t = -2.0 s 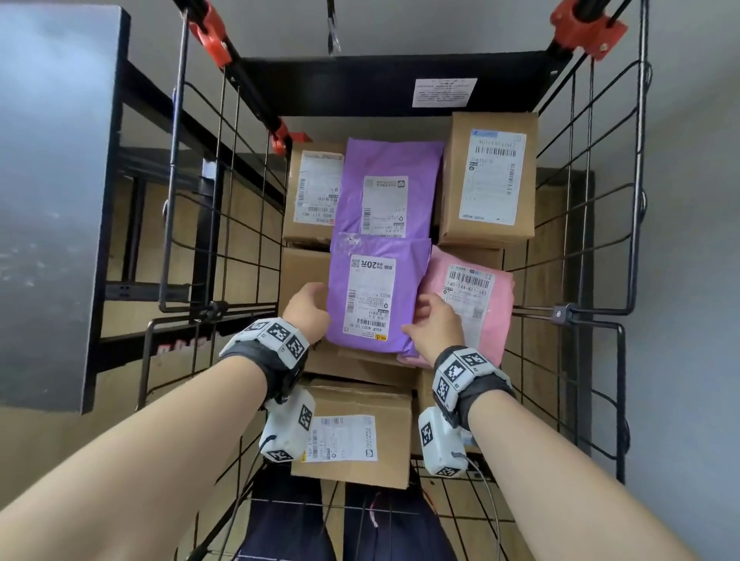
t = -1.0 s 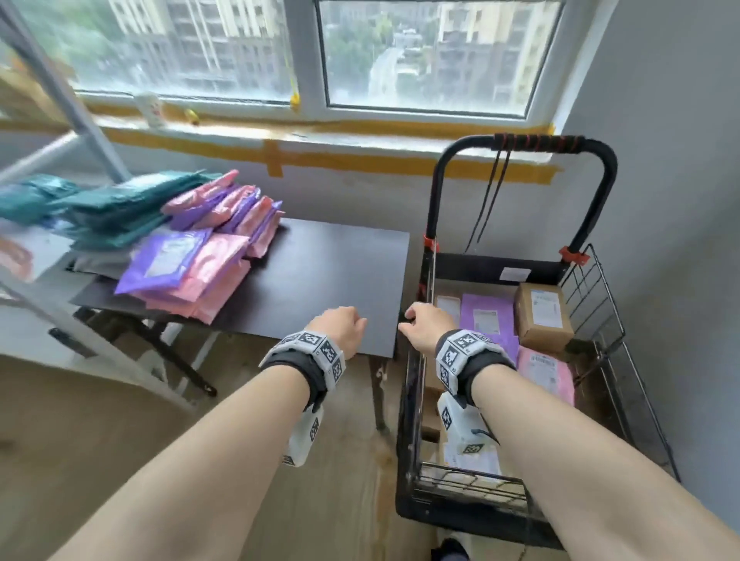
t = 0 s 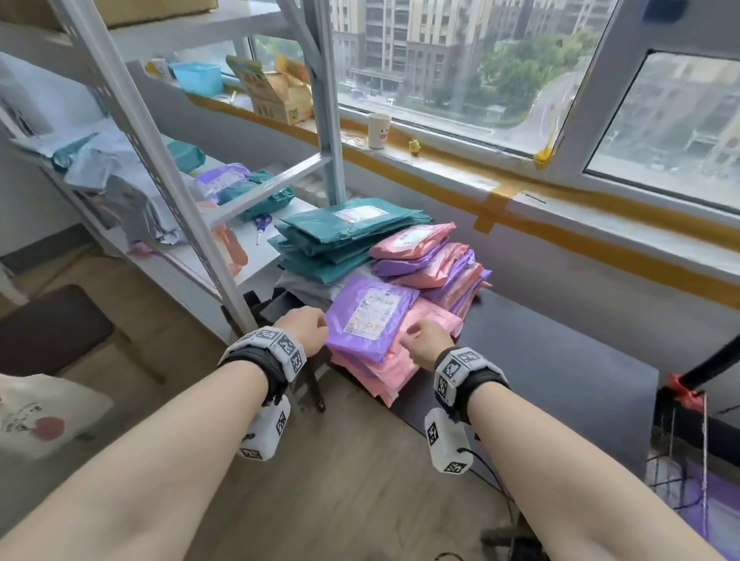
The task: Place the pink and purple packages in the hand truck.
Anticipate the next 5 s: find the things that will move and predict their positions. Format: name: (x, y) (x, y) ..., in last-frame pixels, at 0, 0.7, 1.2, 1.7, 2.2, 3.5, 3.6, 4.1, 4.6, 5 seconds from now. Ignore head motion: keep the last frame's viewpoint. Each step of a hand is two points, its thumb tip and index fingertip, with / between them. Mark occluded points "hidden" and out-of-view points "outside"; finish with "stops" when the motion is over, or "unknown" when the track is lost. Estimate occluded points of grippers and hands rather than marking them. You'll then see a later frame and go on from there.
purple mailer with red handwriting: (370, 316) (366, 320) (399, 342) outside outside (735, 522) (721, 514) (683, 494) (692, 500) (692, 500)
left hand: (322, 326)/(324, 329) (329, 316)/(335, 313) (354, 334)/(368, 320) (487, 528)/(510, 510) outside (701, 540)/(683, 512) (691, 531)/(672, 499) (662, 513)/(644, 483) (737, 541)/(722, 526) outside
right hand: (401, 338)/(405, 336) (386, 342)/(406, 327) (423, 382)/(443, 354) outside outside outside outside (710, 531)/(708, 515) outside outside

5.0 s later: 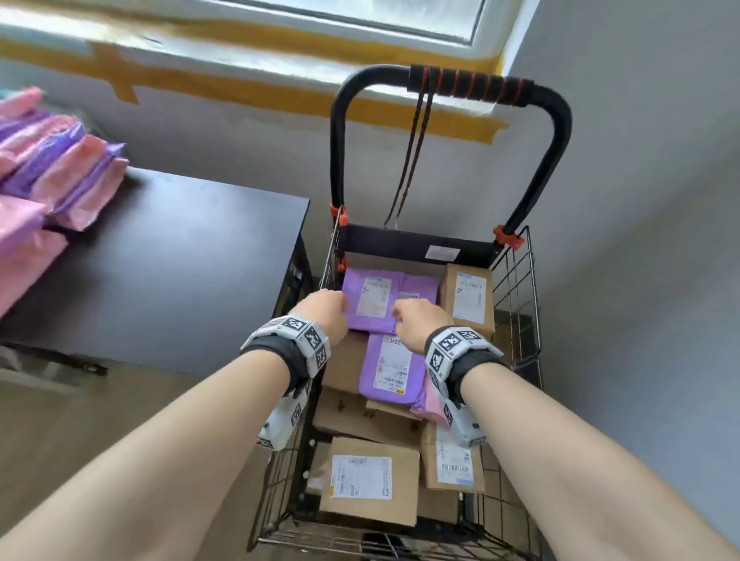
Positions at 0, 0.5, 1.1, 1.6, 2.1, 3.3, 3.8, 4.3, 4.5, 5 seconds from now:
plain pink mailer: (16, 217) (16, 217) (16, 217) (30, 262) (17, 269) (156, 321) (371, 345) (430, 323) (415, 328) (381, 353)
left hand: (338, 310)/(345, 303) outside/(24, 319) outside outside outside (57, 340)/(65, 331) (295, 342)/(326, 312) (377, 313)/(393, 292) (384, 323)/(381, 292) (364, 366)/(360, 351)
right hand: (407, 322)/(396, 318) (138, 315)/(143, 304) outside outside/(17, 248) outside (115, 396)/(148, 356) (394, 417)/(431, 376) (469, 358)/(483, 329) (454, 354)/(455, 330) (411, 366)/(409, 348)

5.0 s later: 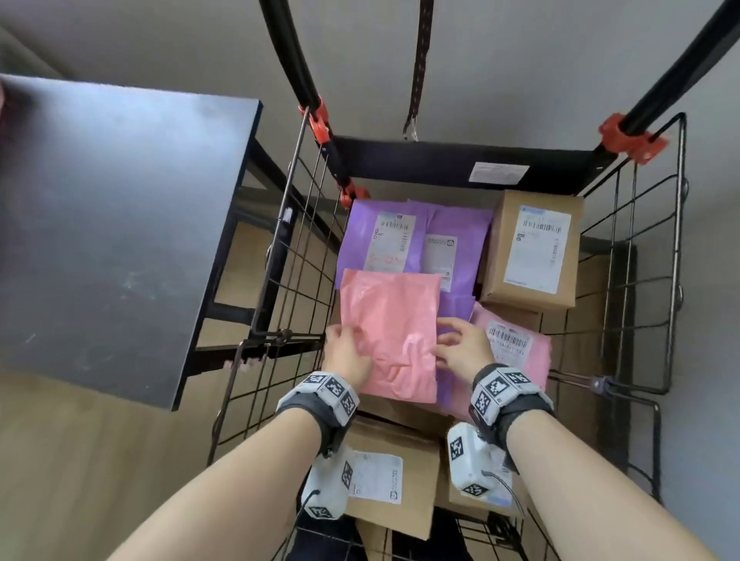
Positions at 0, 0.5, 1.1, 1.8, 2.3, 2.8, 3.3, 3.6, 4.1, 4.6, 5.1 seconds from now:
plain pink mailer: (390, 334) (371, 322) (352, 336) stops
purple mailer with barcode label: outside outside outside outside outside outside outside outside (184, 370) (421, 416) (479, 362)
left hand: (360, 358)/(360, 332) (353, 347)/(344, 318) (314, 343)/(334, 313) outside outside outside outside outside outside (298, 505)/(320, 485) (449, 380)/(444, 362)
right hand: (432, 354)/(431, 327) (404, 344)/(409, 322) (415, 362)/(412, 343) outside outside outside outside outside outside/(38, 531) outside (501, 425)/(507, 378)

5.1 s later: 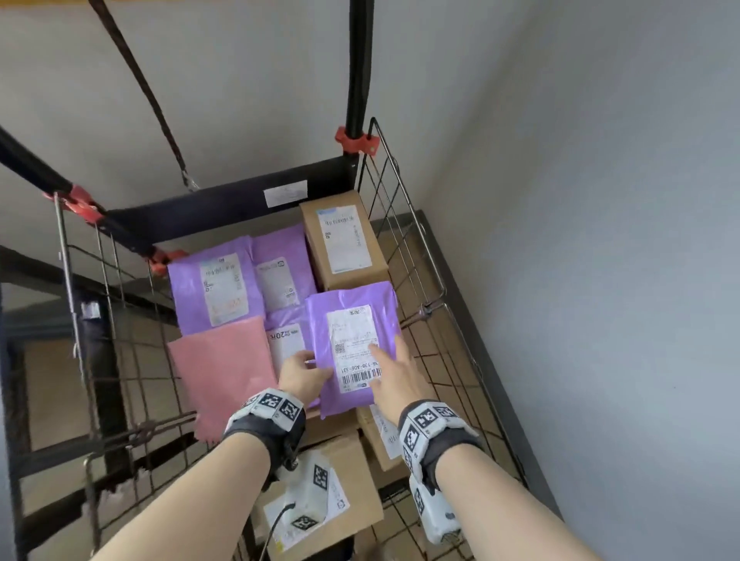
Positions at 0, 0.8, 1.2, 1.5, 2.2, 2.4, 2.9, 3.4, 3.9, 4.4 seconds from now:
purple mailer with barcode label: (355, 346) (363, 339) (365, 328) stops
left hand: (330, 371)/(321, 360) (307, 382)/(314, 362) outside/(158, 549) unknown
right hand: (381, 379)/(369, 342) (366, 374)/(365, 331) (267, 549)/(271, 477) outside unknown

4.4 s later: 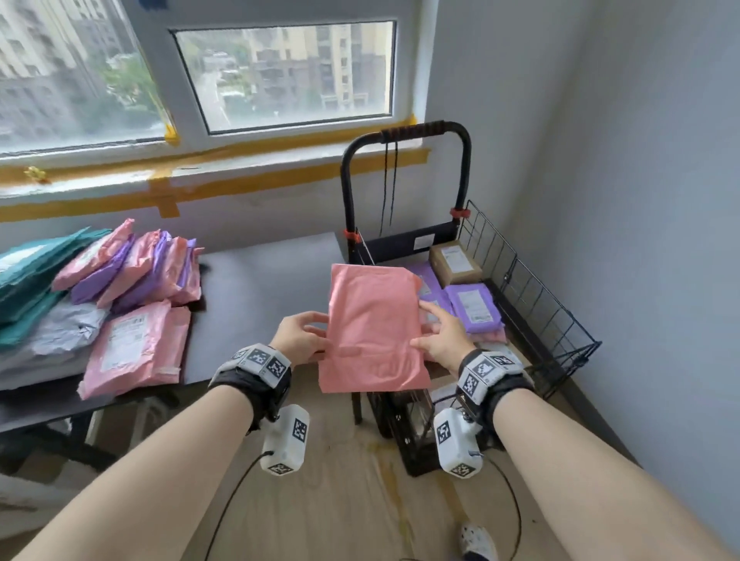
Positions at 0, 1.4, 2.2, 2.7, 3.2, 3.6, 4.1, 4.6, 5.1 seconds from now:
plain pink mailer: (372, 329) (424, 284) (417, 288) (422, 284) stops
left hand: (331, 350)/(334, 325) (411, 283)/(407, 278) (402, 289)/(393, 282) (417, 285)/(414, 279) (409, 323)/(402, 325) (277, 345)/(276, 344) (82, 391)/(95, 383) (86, 373)/(90, 375) (92, 379)/(99, 370)
right hand: (410, 347)/(413, 305) (446, 275)/(439, 265) (438, 291)/(429, 281) (450, 284)/(442, 281) (438, 295)/(422, 292) (327, 308)/(313, 303) (184, 347)/(187, 340) (148, 352)/(176, 322) (154, 360)/(167, 334)

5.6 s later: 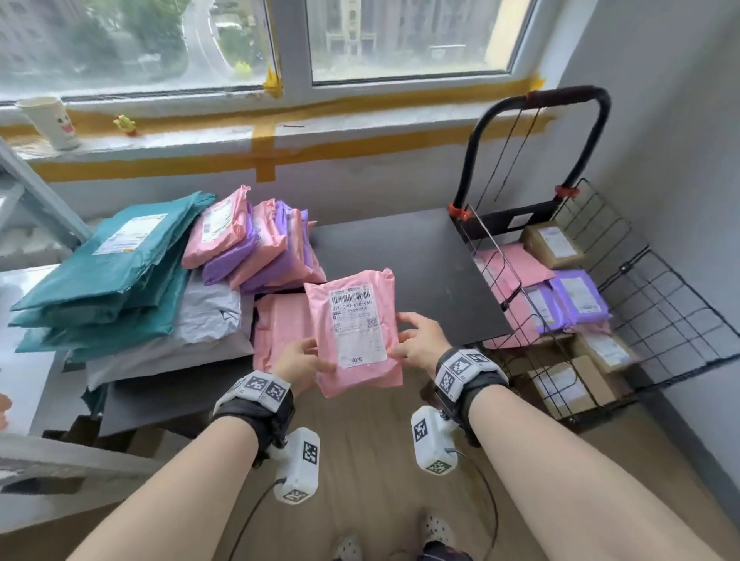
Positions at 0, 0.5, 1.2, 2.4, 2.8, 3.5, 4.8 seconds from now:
pink mailer with white label: (355, 330) (559, 298) (625, 257) (493, 265) (492, 263) (494, 270) (494, 270)
left hand: (335, 370)/(331, 347) (541, 332)/(539, 311) (613, 266)/(592, 264) (497, 286)/(480, 276) (504, 289)/(490, 283) (587, 288)/(573, 281) (260, 372)/(262, 366)
right hand: (391, 359)/(395, 321) (580, 320)/(587, 293) (648, 276)/(635, 251) (505, 285)/(494, 266) (508, 282)/(500, 271) (600, 281)/(580, 277) (339, 344)/(333, 338)

